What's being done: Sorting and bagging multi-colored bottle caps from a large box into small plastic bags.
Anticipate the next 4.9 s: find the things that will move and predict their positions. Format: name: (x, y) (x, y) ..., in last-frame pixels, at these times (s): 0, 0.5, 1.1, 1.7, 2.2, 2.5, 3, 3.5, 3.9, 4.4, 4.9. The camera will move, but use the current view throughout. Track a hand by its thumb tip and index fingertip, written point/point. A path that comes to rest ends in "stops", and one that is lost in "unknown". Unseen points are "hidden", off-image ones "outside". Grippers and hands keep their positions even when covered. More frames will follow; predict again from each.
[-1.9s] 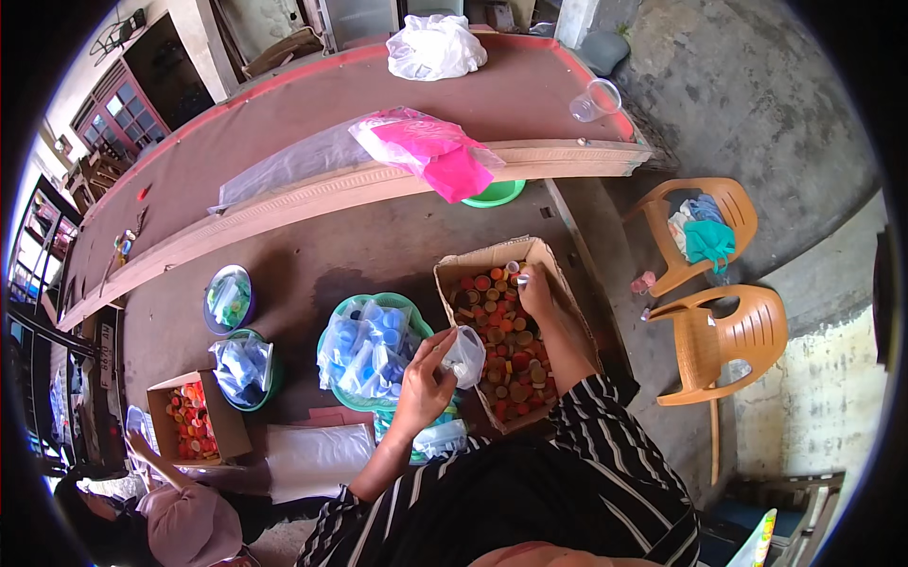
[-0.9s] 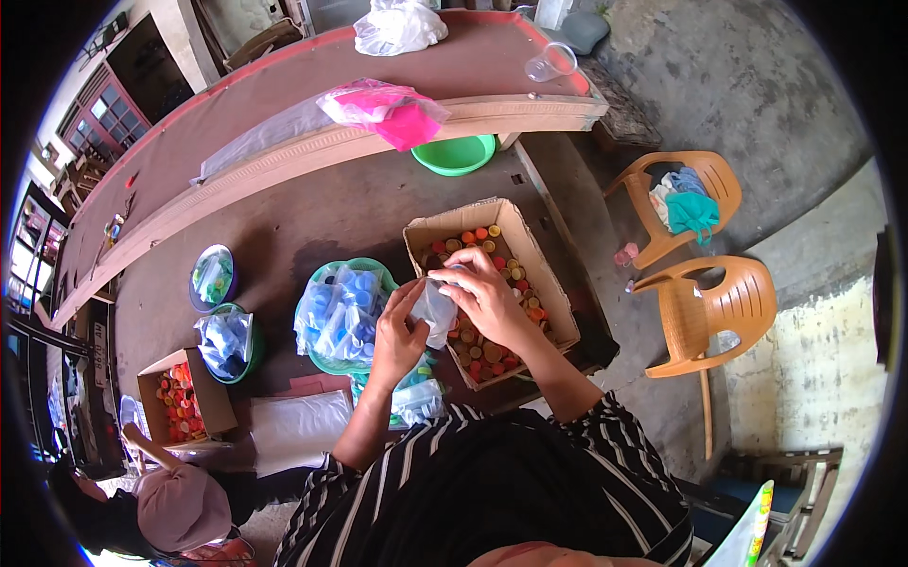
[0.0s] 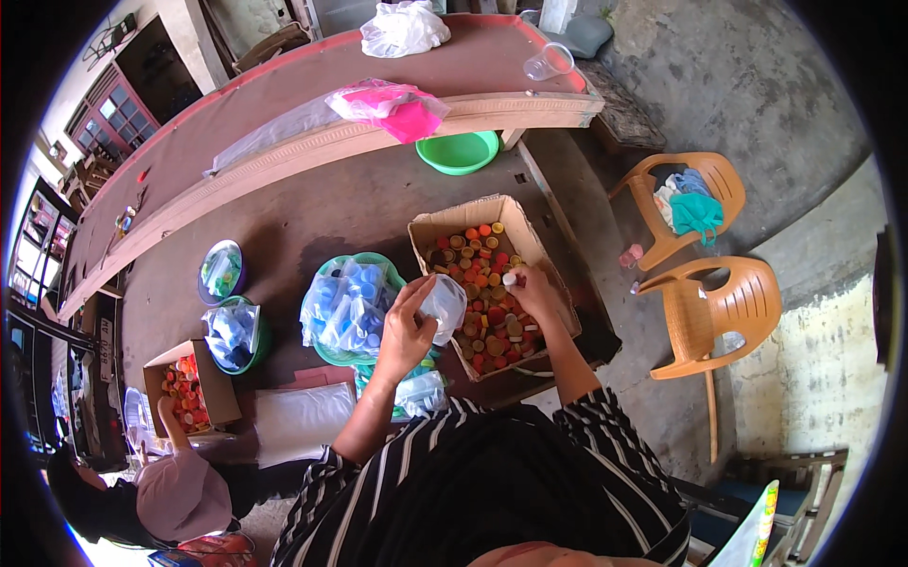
white bottle cap: (509, 279) (495, 280) (472, 282) hidden hidden hidden hidden hidden hidden hidden hidden
left hand: (424, 316)/(434, 275) (421, 316)/(430, 274) (425, 315)/(434, 275) (418, 318)/(427, 278) (423, 319)/(431, 279) (415, 321)/(423, 280) (419, 322)/(427, 283) (411, 325)/(416, 283) (412, 324)/(419, 283) (423, 323)/(432, 283) (442, 326)/(438, 279)
right hand: (509, 284)/(510, 269) (501, 290)/(503, 285) (477, 291)/(482, 280) (520, 333)/(522, 327) (466, 294)/(462, 277) (525, 310)/(531, 304) (498, 306)/(509, 290) (526, 328)/(532, 324) (523, 343)/(532, 338) (495, 301)/(499, 282) (448, 350)/(450, 308)

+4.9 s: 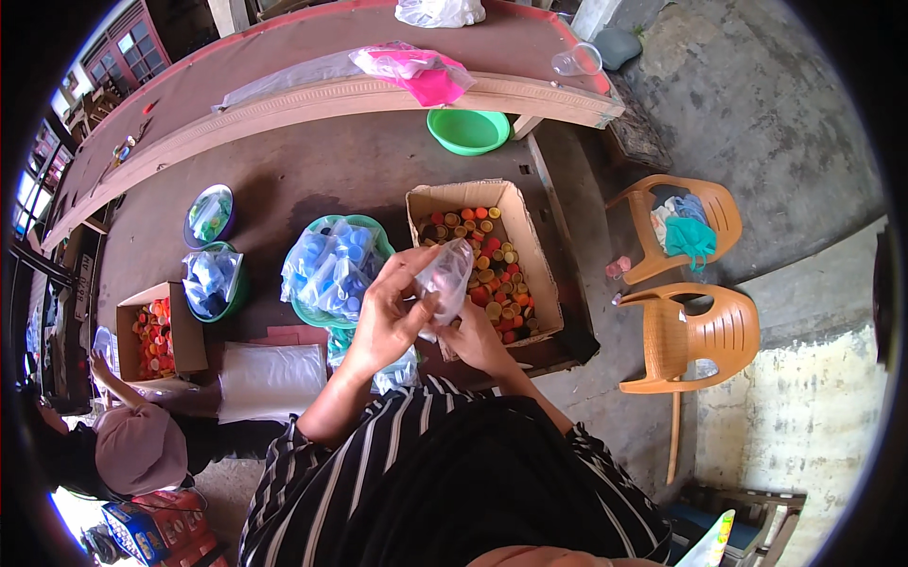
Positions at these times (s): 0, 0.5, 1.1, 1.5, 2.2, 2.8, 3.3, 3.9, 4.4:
clear plastic bag with white caps: (444, 283) (524, 309) (557, 380) (552, 381) (502, 328) (499, 340) (494, 350) (495, 344) (495, 338)
left hand: (431, 295)/(436, 247) (483, 375)/(489, 329) (501, 418)/(507, 409) (501, 421)/(509, 406) (480, 329)/(495, 314) (454, 353)/(456, 361) (467, 377)/(460, 358) (461, 366)/(457, 361) (460, 358)/(455, 352)
right hand: (431, 324)/(440, 281) (537, 304)/(521, 291) (637, 365)/(630, 355) (603, 367)/(615, 340) (525, 332)/(519, 323) (507, 351)/(502, 348) (501, 363)/(506, 345) (502, 347)/(510, 339) (502, 348)/(504, 340)

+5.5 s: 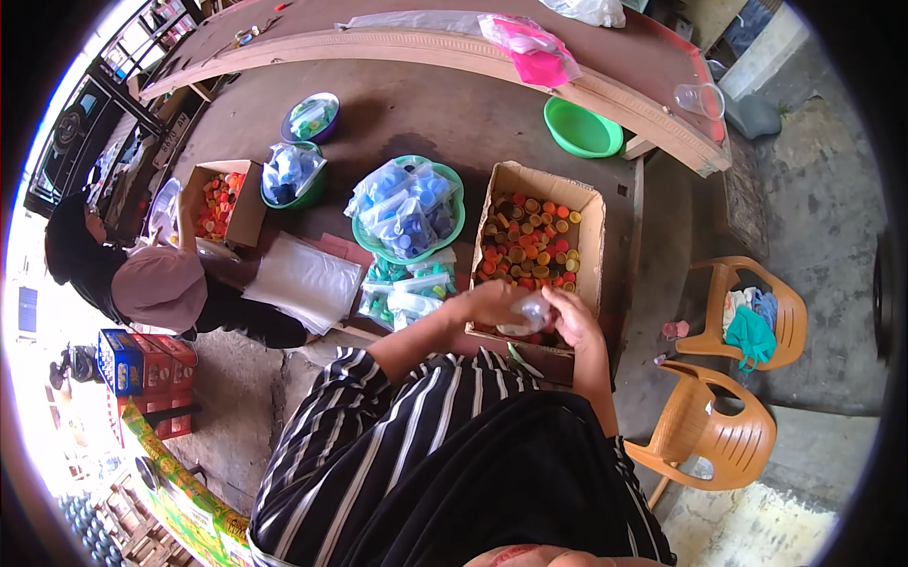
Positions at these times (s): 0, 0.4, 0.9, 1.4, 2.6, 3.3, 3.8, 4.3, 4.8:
clear plastic bag with white caps: (526, 313) (411, 288) (379, 321) (378, 304) stops
clear plastic bag for yellow caps: hidden hidden hidden hidden hidden (302, 275) (404, 241) (436, 257) (533, 279)
left hand: (529, 323)/(525, 301) (410, 294)/(407, 275) (385, 323)/(388, 308) (387, 314)/(393, 285) (389, 333)/(407, 286) (340, 280)/(337, 272) (388, 281)/(403, 280) (368, 201)/(391, 204) (434, 251)/(433, 235)
right hand: (544, 285)/(535, 289) (527, 286)/(519, 280) (525, 313)/(524, 308) (528, 319)/(531, 311) (526, 314)/(530, 310) (527, 316)/(529, 312) (468, 318)/(504, 268) (511, 323)/(514, 315) (600, 311)/(611, 296)

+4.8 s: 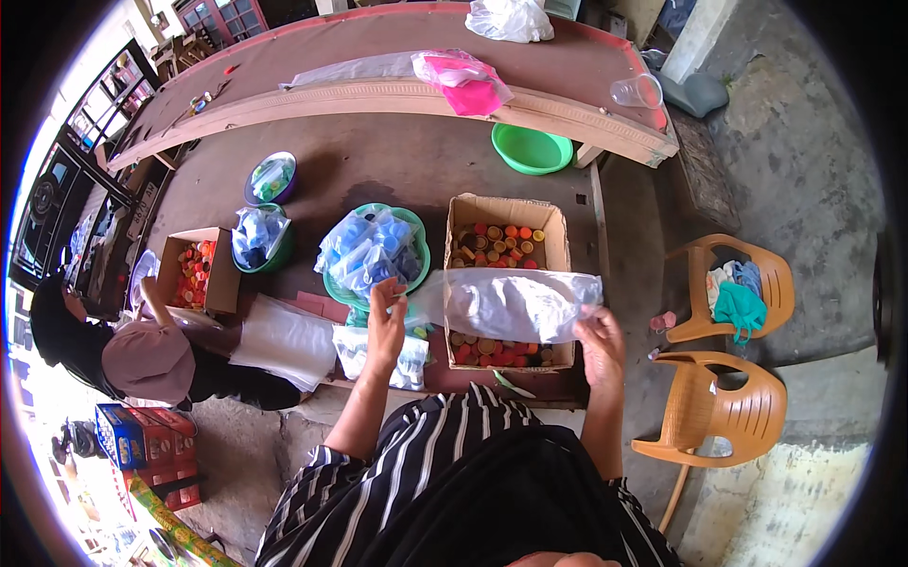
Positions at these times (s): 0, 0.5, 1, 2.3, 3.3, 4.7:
clear plastic bag for yellow caps: (504, 305) (503, 328) (498, 326) (502, 260) (445, 276) (453, 290)
yellow bottle cap: hidden hidden hidden (536, 247) (462, 282) hidden
left hand: (403, 295)/(401, 279) (489, 338)/(476, 332) (462, 325)/(463, 320) (478, 272)/(489, 242) (385, 302)/(390, 242) (431, 315)/(441, 275)
right hand: (575, 323)/(583, 306) (498, 349)/(499, 340) (515, 346)/(517, 332) (535, 254)/(538, 244) (514, 324)/(511, 317) (514, 268)/(518, 256)

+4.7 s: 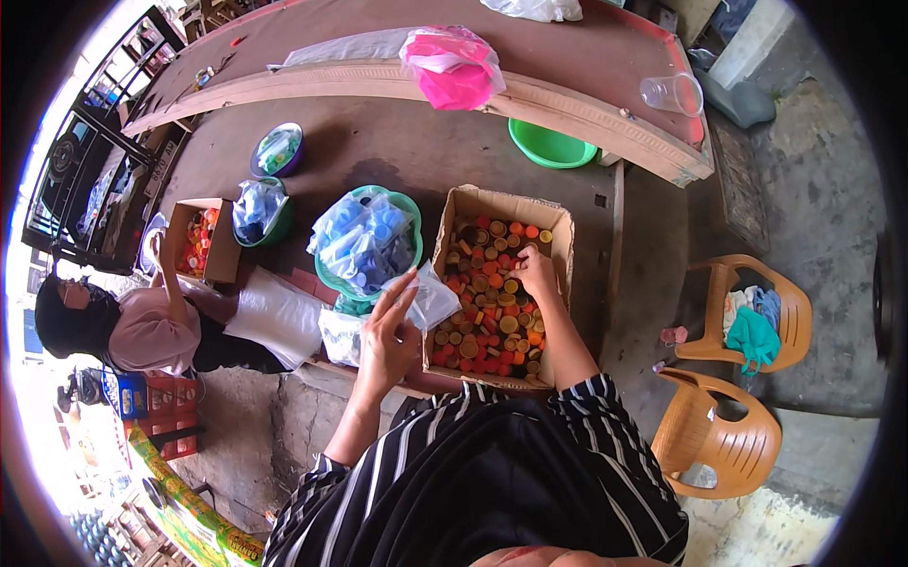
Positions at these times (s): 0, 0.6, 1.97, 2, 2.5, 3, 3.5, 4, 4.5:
clear plastic bag for yellow caps: (430, 298) (445, 309) (389, 312) (384, 310) (464, 281) (468, 308) (489, 263) (469, 282) (467, 284)
yellow bottle cap: hidden (442, 321) hidden hidden (486, 304) hidden hidden hidden hidden
yellow bottle cap: hidden hidden hidden hidden hidden hidden hidden (482, 340) (460, 321)
left hand: (404, 320)/(417, 281) (429, 333)/(441, 287) (381, 333)/(369, 292) (374, 327)/(361, 285) (372, 275)/(374, 236) (418, 288)/(421, 261) (466, 275)/(482, 243) (460, 327)/(474, 310) (453, 328)/(463, 300)
right hand: (518, 267)/(524, 254) (484, 295)/(483, 280) (493, 279)/(490, 274) (494, 277)/(491, 275) (515, 316)/(506, 303) (548, 303)/(550, 298) (546, 329)/(555, 316) (482, 345)/(489, 332) (524, 314)/(526, 302)

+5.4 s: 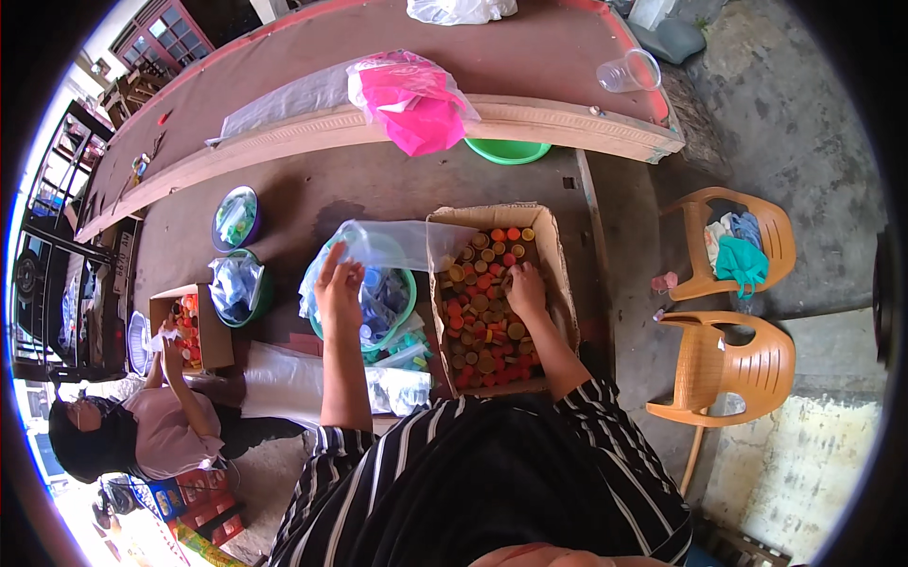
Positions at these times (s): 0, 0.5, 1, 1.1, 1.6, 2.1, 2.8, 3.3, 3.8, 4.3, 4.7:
clear plastic bag for yellow caps: (397, 245) (375, 254) (406, 279) (433, 288) (474, 289) (547, 270) (532, 305) (485, 310) (522, 322) (523, 336) (492, 311)
yellow bottle cap: hidden hidden hidden hidden hidden hidden (471, 340) (414, 327) hidden hidden hidden
yellow bottle cap: hidden hidden hidden hidden hidden hidden (461, 322) (407, 304) hidden hidden hidden
left hand: (346, 258)/(341, 240) (307, 292)/(308, 280) (374, 304)/(364, 268) (407, 307)/(401, 266) (449, 290)/(458, 252) (482, 327)/(476, 265) (463, 326)/(469, 309) (400, 299)/(410, 295) (447, 324)/(445, 308) (514, 324)/(505, 288) (470, 317)/(475, 309)
right hand: (511, 282)/(514, 271) (511, 307)/(521, 294) (510, 307)/(518, 287) (510, 304)/(520, 282) (490, 298)/(498, 254) (534, 278)/(520, 268) (587, 292)/(594, 265) (549, 319)/(553, 310) (580, 328)/(583, 316) (531, 343)/(534, 330) (512, 333)/(503, 325)

